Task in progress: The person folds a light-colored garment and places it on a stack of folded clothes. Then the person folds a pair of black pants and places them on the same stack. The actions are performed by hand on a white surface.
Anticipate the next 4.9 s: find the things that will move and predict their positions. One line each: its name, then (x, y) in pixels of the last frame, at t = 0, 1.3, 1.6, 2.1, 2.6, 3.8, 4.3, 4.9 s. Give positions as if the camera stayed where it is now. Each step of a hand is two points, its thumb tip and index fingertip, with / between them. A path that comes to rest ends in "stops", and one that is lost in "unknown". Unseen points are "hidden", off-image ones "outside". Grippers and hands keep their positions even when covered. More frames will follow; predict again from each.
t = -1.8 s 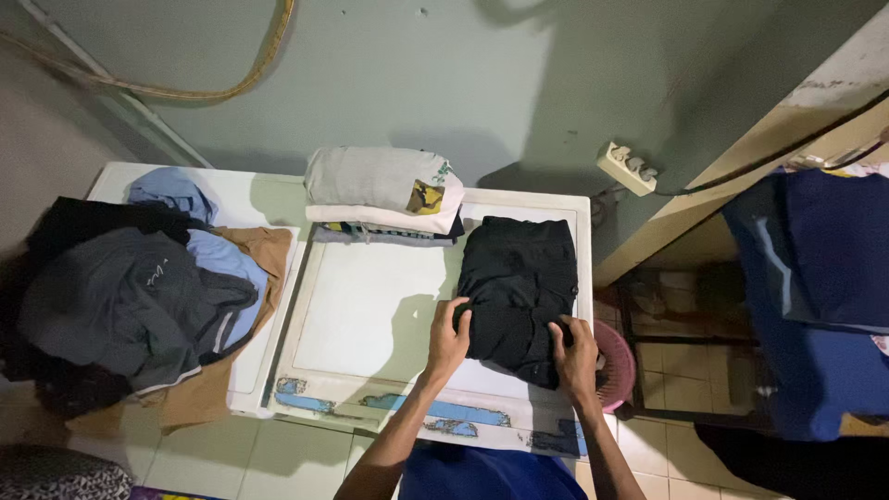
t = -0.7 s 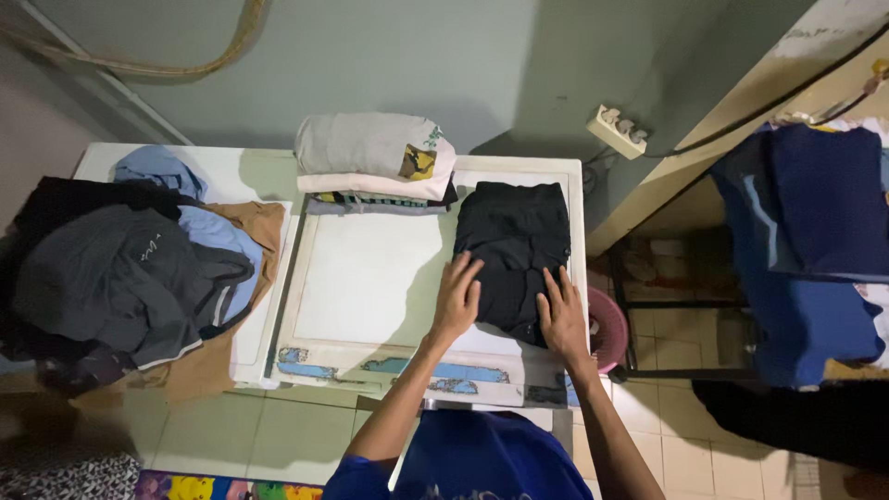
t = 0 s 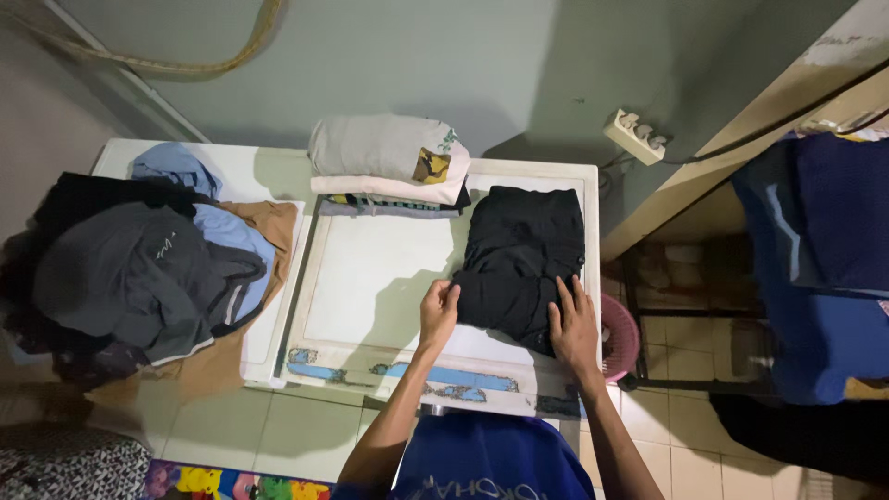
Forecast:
left hand: (458, 284)/(454, 286) (459, 275)/(459, 288) (458, 276)/(455, 291) (454, 283)/(451, 276) (504, 332)/(515, 287) (517, 313)/(517, 287) (512, 313)/(505, 279) (466, 282)/(445, 270)
right hand: (552, 305)/(560, 279) (553, 305)/(560, 280) (554, 306)/(562, 281) (555, 305)/(562, 281) (531, 331)/(544, 284) (522, 313)/(535, 278) (532, 316)/(535, 281) (531, 312)/(534, 279)

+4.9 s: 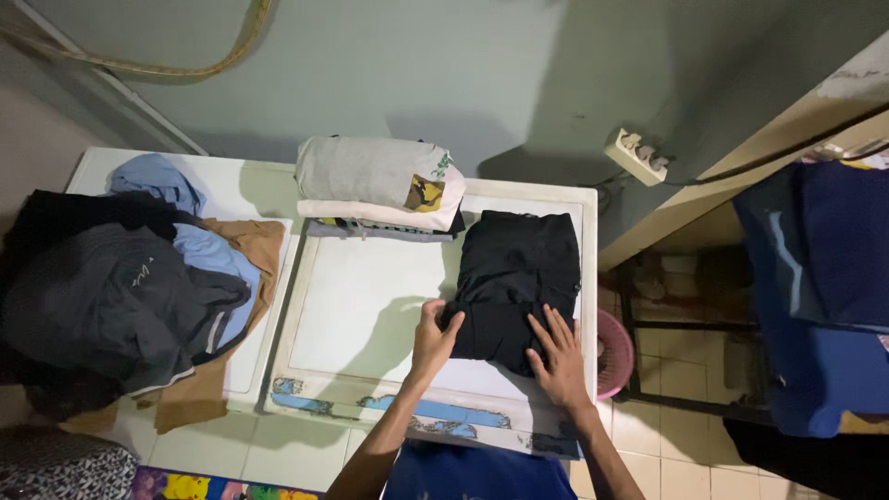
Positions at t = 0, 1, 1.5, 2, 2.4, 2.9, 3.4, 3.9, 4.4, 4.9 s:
black pants: (517, 289) (512, 288) (511, 290) (517, 292) (513, 293) (517, 298) (516, 321) (518, 318) (515, 309) (510, 307)
left hand: (460, 313)/(439, 298) (444, 310)/(440, 323) (448, 317)/(444, 315) (509, 342)/(509, 318) (492, 369)/(501, 325) (472, 359)/(481, 321) (472, 365)/(473, 330) (469, 298)/(460, 292) (465, 278)/(453, 273) (516, 291)/(502, 266)
right hand: (527, 349)/(530, 315) (522, 348)/(527, 315) (523, 350)/(528, 317) (522, 350)/(528, 317) (531, 382)/(535, 331) (550, 386)/(547, 338) (572, 373)/(582, 340) (571, 309)/(576, 296) (558, 283)/(569, 281) (542, 279)/(551, 259)

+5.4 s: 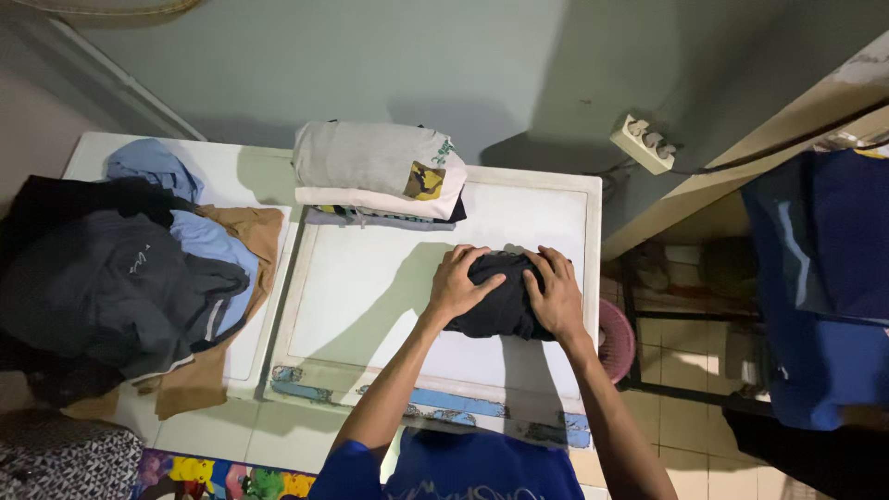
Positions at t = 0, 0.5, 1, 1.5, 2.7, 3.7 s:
black pants: (506, 294) (511, 308) (506, 322) (451, 324) (443, 296) (525, 246)
left hand: (500, 280)/(488, 252) (482, 313)/(446, 280) (473, 323)/(441, 292) (419, 324)/(391, 291) (404, 306)/(385, 267) (505, 272)/(515, 243)
right hand: (527, 273)/(530, 253) (538, 312)/(579, 278) (531, 324)/(575, 293) (465, 334)/(517, 293) (467, 304)/(511, 284) (524, 275)/(549, 244)

